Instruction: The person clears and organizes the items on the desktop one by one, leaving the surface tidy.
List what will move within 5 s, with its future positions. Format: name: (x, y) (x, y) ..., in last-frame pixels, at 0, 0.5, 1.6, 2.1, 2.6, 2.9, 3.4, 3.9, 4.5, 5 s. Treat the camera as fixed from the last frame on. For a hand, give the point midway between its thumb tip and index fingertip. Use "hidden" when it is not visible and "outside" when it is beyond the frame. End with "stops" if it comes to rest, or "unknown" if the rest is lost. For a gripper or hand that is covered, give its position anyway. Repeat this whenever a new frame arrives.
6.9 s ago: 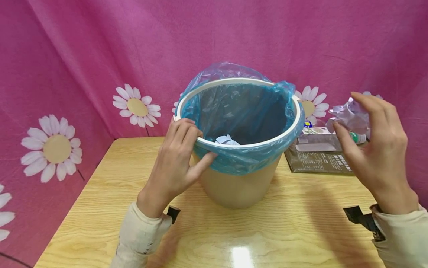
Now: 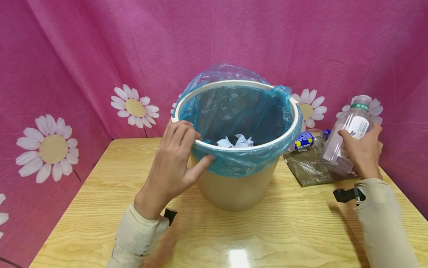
clear bottle with green neck label and white cap: (347, 137) (354, 119) (359, 90) (356, 80) (364, 59) (344, 58) (297, 79) (255, 140) stops
right hand: (354, 127) (358, 115) (358, 98) (356, 90) (365, 72) (350, 68) (303, 83) (304, 92) (311, 97) (317, 102)

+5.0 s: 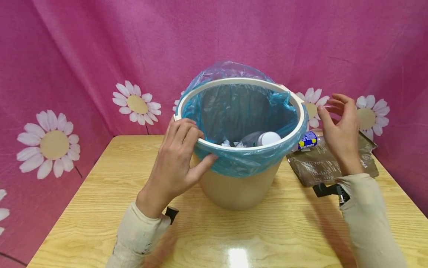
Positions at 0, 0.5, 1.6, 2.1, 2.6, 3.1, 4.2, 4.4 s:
Pepsi bottle with blue cap: (312, 140) (312, 140) (314, 145) (308, 145) (312, 136) (317, 130) (329, 111) (333, 108)
right hand: (323, 102) (309, 121) (315, 134) (316, 134) (317, 131) (317, 125) (333, 108) (337, 105)

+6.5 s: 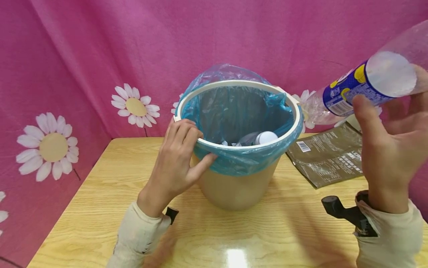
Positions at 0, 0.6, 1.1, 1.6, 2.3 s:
Pepsi bottle with blue cap: hidden (328, 68) (292, 96) (249, 126) (249, 126)

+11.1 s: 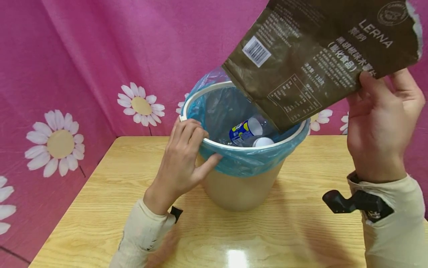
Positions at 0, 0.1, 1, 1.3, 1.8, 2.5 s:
brown snack bag: hidden (319, 50) (282, 77) (274, 76) (272, 72) (273, 78)

